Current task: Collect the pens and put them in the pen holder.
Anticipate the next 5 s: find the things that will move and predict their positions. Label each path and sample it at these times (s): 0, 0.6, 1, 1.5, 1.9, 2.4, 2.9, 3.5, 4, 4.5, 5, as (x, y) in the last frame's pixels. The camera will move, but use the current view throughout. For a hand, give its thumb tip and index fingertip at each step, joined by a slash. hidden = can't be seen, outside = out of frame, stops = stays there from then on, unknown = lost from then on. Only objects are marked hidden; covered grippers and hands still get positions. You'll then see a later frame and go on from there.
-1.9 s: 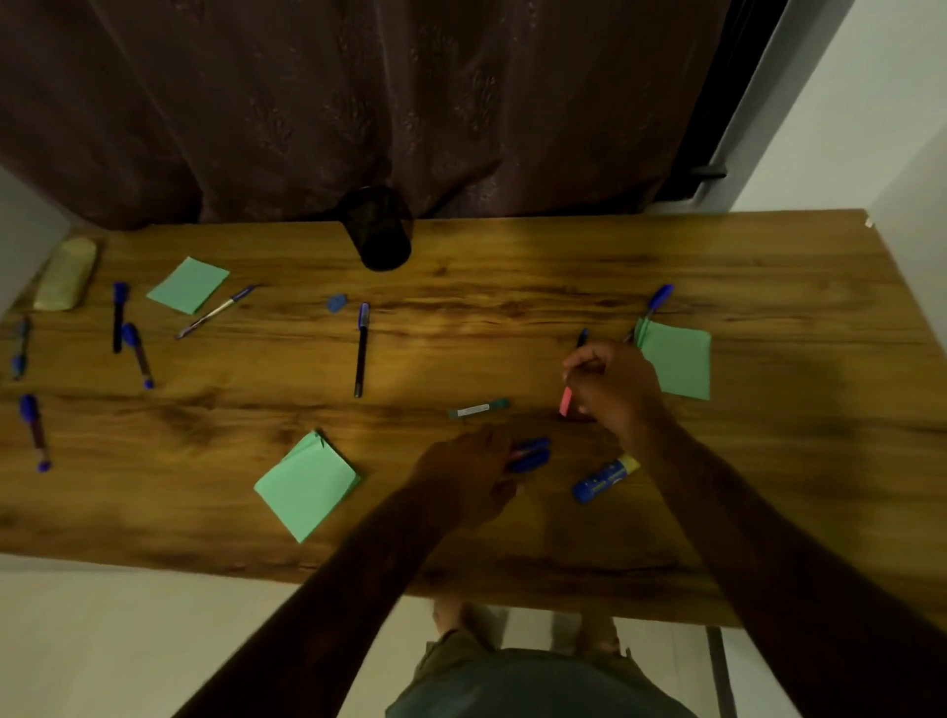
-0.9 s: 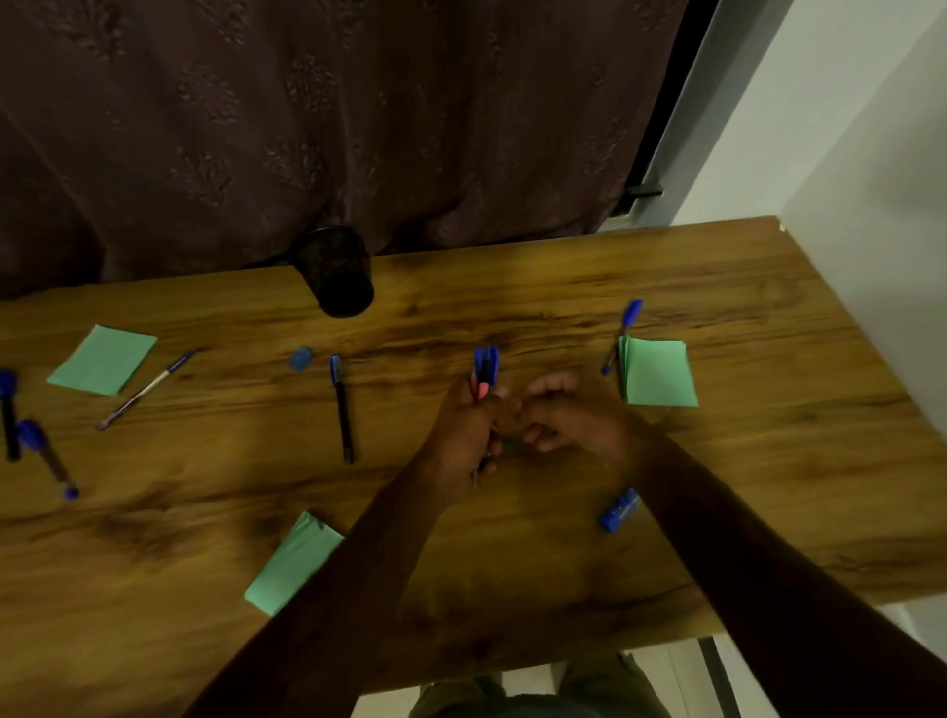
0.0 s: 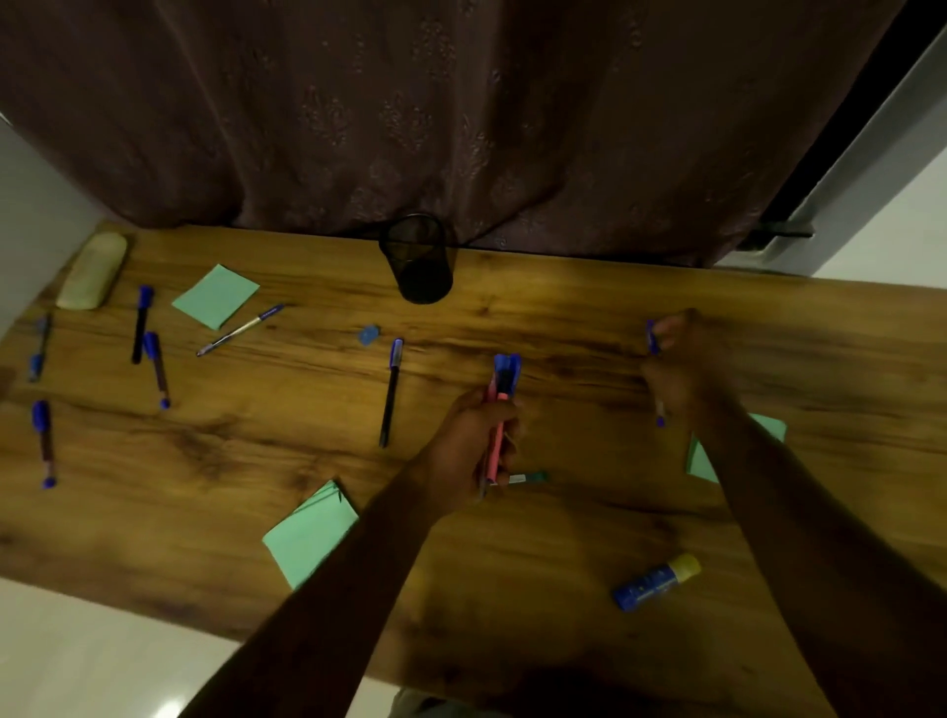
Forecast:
bunch of blue and red pens: (496, 415) (461, 353) (405, 183) (416, 216) (407, 237) stops
red pen with black cap: (497, 437) (469, 357) (417, 203) (424, 239) (417, 253) stops
blue-capped ballpoint pen: (656, 370) (475, 366) (413, 190) (422, 218) (415, 240) (418, 238) (418, 238) hidden hidden hidden hidden
black pen with silver-blue cap: (391, 392) (391, 392) (391, 392) (391, 392) (391, 392) (391, 391) (343, 350) (232, 317) (228, 327) (178, 346) (132, 366)
slim white and blue pen: (240, 330) (240, 330) (240, 330) (240, 330) (240, 330) (240, 330) (240, 330) (231, 333) (213, 343) (193, 354) (147, 370)
blue-capped ballpoint pen: (157, 369) (157, 369) (157, 369) (157, 369) (157, 369) (157, 369) (157, 369) (148, 362) (159, 360) (163, 347) (133, 373)
left hand: (518, 408)/(525, 406) (465, 338)/(474, 322) (402, 191)/(405, 175) (407, 220)/(405, 191) (389, 229)/(379, 187) (410, 384)/(384, 378) (333, 355)/(342, 343) (159, 376)/(135, 377) (158, 383)/(152, 379) (171, 371)/(181, 363) (93, 398)/(103, 404)
right hand: (636, 367)/(644, 336) (470, 364)/(466, 333) (405, 197)/(399, 170) (415, 218)/(410, 202) (421, 224)/(413, 192) (436, 340)/(423, 331) (309, 315)/(316, 343) (223, 330)/(220, 316) (232, 353)/(247, 319) (144, 336)/(140, 356) (99, 363)/(109, 367)

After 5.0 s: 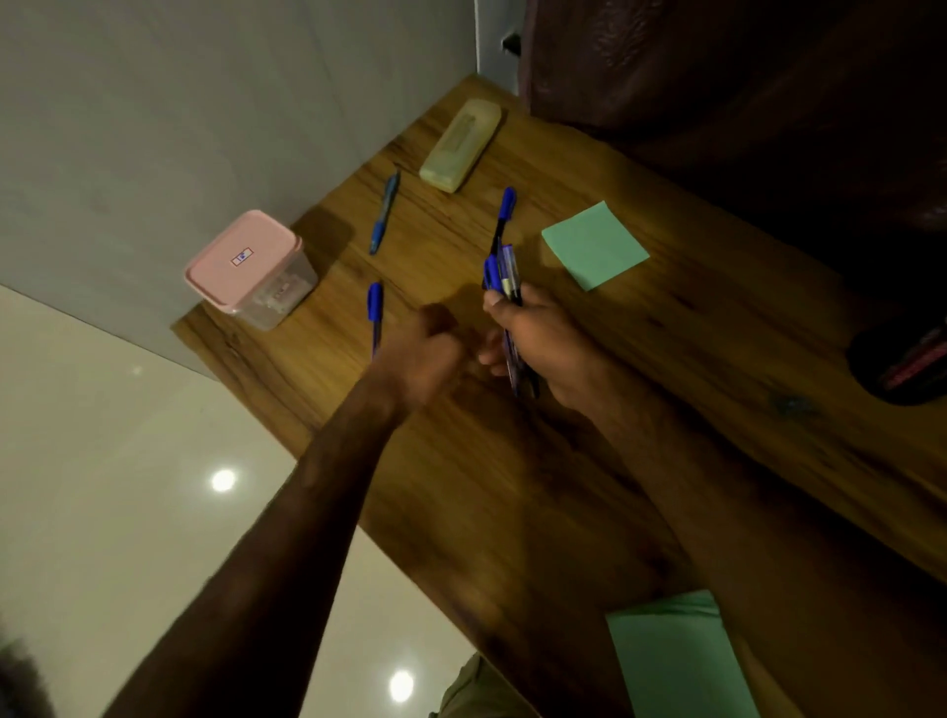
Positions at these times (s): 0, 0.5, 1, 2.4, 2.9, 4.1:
black pen with silver-blue cap: (516, 311) (522, 232) (495, 236) (680, 311) outside outside
slim white and blue pen: (509, 311) hidden hidden (660, 303) outside hidden
blue-capped ballpoint pen: (503, 314) (513, 244) (487, 249) (649, 301) outside hidden
black pen with blue cap: (499, 234) (499, 239) (480, 233) (647, 300) outside hidden
blue-capped ballpoint pen: (376, 329) (378, 327) (375, 322) (647, 302) outside hidden
left hand: (471, 333)/(468, 340) (385, 341)/(363, 313) (388, 348)/(364, 315) (686, 247)/(699, 190) outside outside
right hand: (490, 294)/(482, 294) (492, 248)/(522, 231) (483, 256)/(507, 241) (639, 286)/(628, 261) outside outside

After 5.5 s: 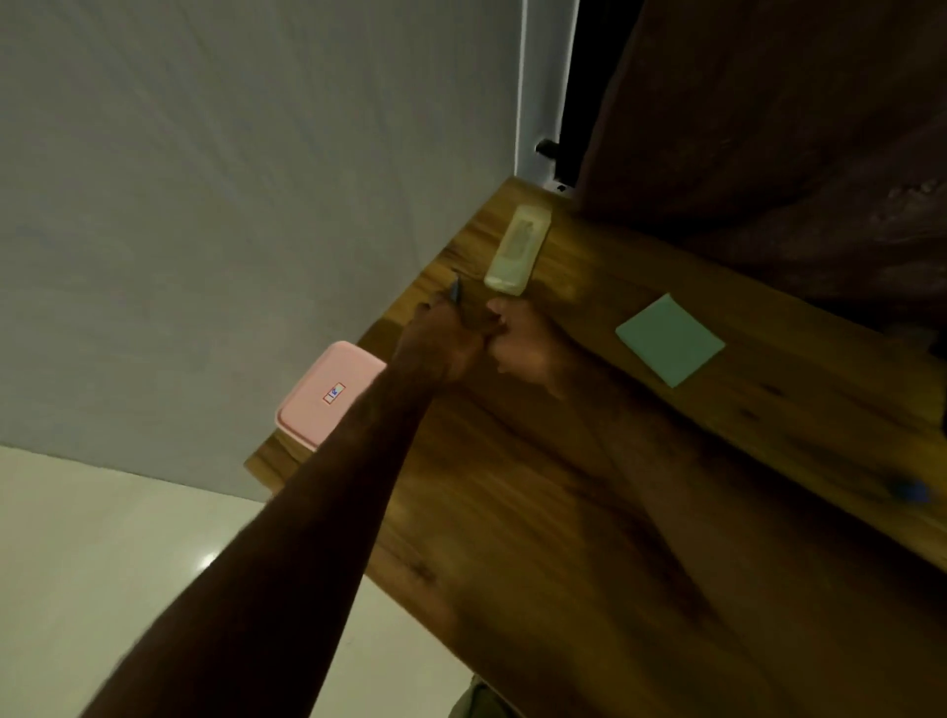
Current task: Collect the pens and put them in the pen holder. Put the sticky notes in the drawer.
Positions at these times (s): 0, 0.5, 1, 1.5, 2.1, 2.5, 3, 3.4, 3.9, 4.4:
light blue click pen: (454, 298) (469, 313) (743, 291) outside outside stops
left hand: (482, 324)/(446, 301) (492, 314)/(478, 322) (766, 313)/(774, 298) outside outside outside outside outside (837, 609)/(864, 589) (731, 661)/(764, 654)
right hand: (484, 343)/(485, 301) (475, 350)/(469, 336) (733, 340)/(727, 315) outside outside outside outside outside (945, 615)/(918, 587) (808, 692)/(784, 661)

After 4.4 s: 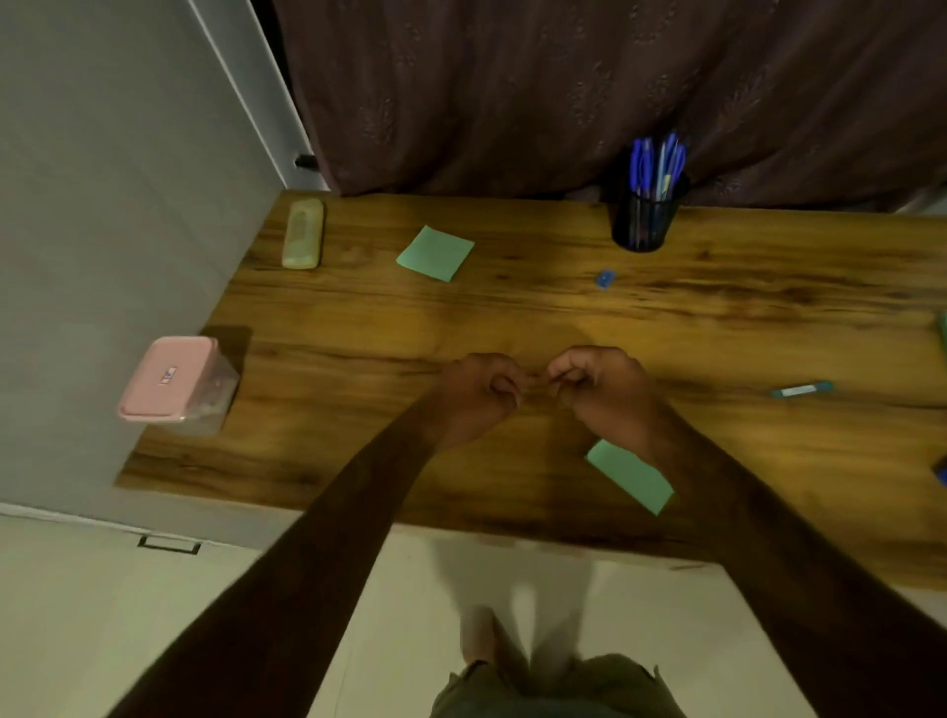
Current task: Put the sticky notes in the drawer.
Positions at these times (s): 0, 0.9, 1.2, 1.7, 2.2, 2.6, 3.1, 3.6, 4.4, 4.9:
wooden drawer: hidden (428, 542) (428, 542) (430, 536) (432, 532) (447, 548) (434, 613) (431, 672) (423, 714) (417, 692)
left hand: (513, 397)/(532, 384) (444, 588)/(452, 577) (412, 583)/(418, 579) (415, 543)/(414, 532) (414, 546)/(410, 523) (411, 574)/(411, 535) outside/(378, 685) outside outside outside
right hand: (557, 387)/(538, 378) (530, 617)/(510, 616) (523, 608)/(512, 595) (527, 557)/(528, 551) (523, 556)/(529, 548) (521, 585)/(530, 566) outside/(517, 699) outside outside outside

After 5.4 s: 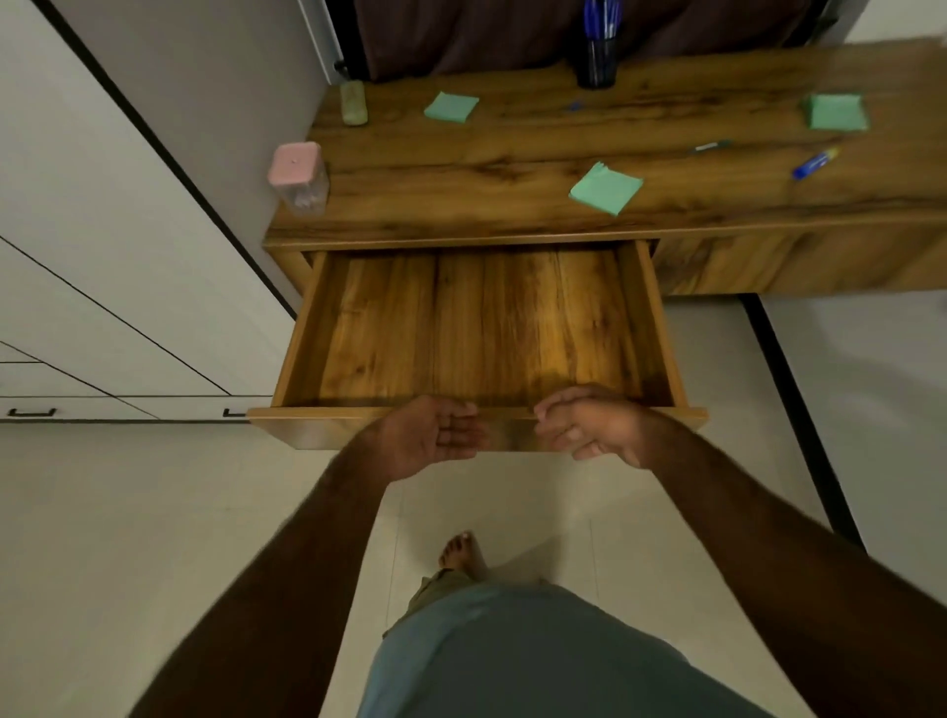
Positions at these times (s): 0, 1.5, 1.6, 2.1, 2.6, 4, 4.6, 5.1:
green sticky note pad: (605, 188) (606, 183) (605, 189) (605, 202) (626, 183) (800, 120) (785, 86) (682, 135)
green sticky note pad: (838, 113) (838, 113) (838, 113) (838, 113) (838, 113) (835, 114) (820, 81) (726, 120)
left hand: (471, 411)/(482, 417) (586, 180)/(578, 173) (599, 182)/(584, 168) (627, 203)/(574, 177) (634, 184)/(601, 157) (818, 95)/(782, 115) (782, 73)/(781, 72) (673, 122)/(671, 114)
right hand: (543, 418)/(535, 416) (616, 196)/(627, 171) (614, 193)/(631, 167) (617, 202)/(636, 174) (654, 172)/(652, 148) (834, 109)/(845, 106) (808, 78)/(803, 69) (714, 116)/(711, 97)

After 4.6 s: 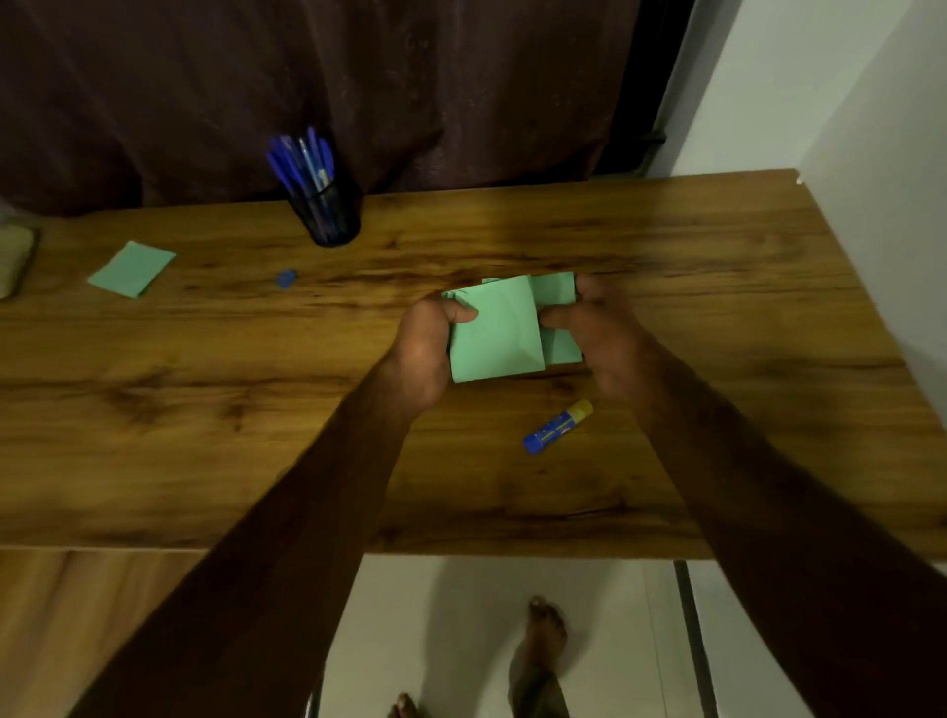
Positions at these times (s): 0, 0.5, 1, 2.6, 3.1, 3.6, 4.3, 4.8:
green sticky note pad: (493, 329) (210, 508) outside (225, 687) (251, 701) stops
green sticky note pad: (550, 317) (308, 465) (160, 683) outside stops
left hand: (473, 320)/(487, 304) (193, 487)/(214, 453) (19, 710)/(62, 656) (216, 673)/(221, 638) outside/(252, 638) (190, 686)/(185, 609) (140, 610)/(118, 510) (292, 506)/(277, 432)
right hand: (530, 315)/(534, 289) (281, 462)/(280, 425) (118, 695)/(115, 634) (221, 683)/(200, 656) (235, 672)/(208, 651) (189, 680)/(200, 594) (203, 625)/(201, 516) (337, 506)/(342, 418)

